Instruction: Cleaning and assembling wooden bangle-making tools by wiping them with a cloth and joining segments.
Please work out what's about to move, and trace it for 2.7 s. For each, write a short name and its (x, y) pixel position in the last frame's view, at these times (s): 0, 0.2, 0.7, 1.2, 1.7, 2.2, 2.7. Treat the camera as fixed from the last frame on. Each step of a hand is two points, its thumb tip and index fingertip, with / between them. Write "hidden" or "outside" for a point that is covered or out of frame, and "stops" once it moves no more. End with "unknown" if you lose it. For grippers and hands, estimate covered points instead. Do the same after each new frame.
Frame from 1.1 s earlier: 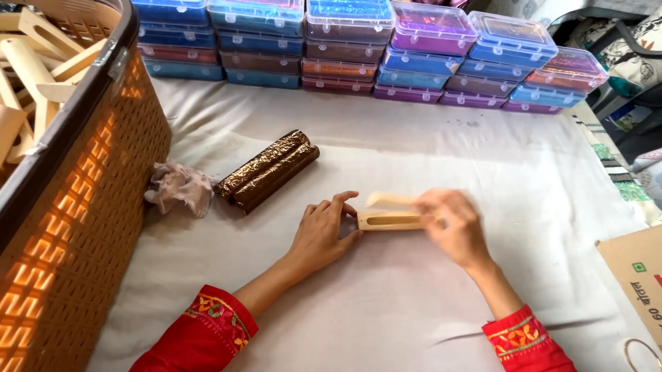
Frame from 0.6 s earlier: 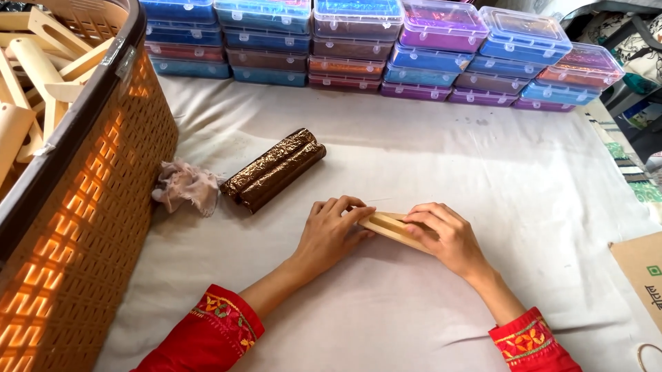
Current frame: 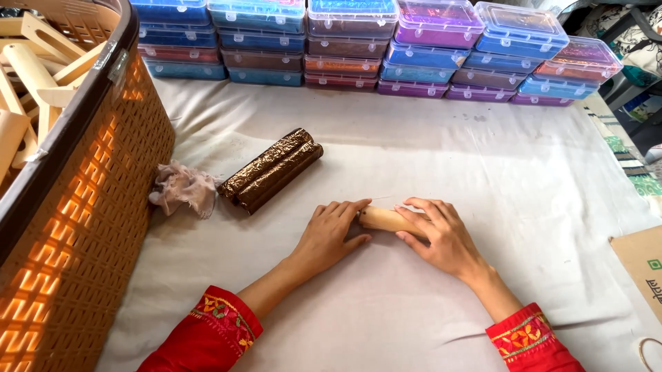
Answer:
left hand: (370, 236)/(368, 201) (369, 234)/(369, 204) (369, 234)/(371, 204) (367, 234)/(361, 189) (367, 231)/(368, 205) (367, 231)/(356, 202) (367, 234)/(357, 199)
right hand: (401, 235)/(398, 207) (401, 240)/(402, 208) (411, 233)/(415, 206) (419, 230)/(419, 208) (419, 230)/(418, 207) (418, 231)/(417, 208) (436, 210)/(423, 199)

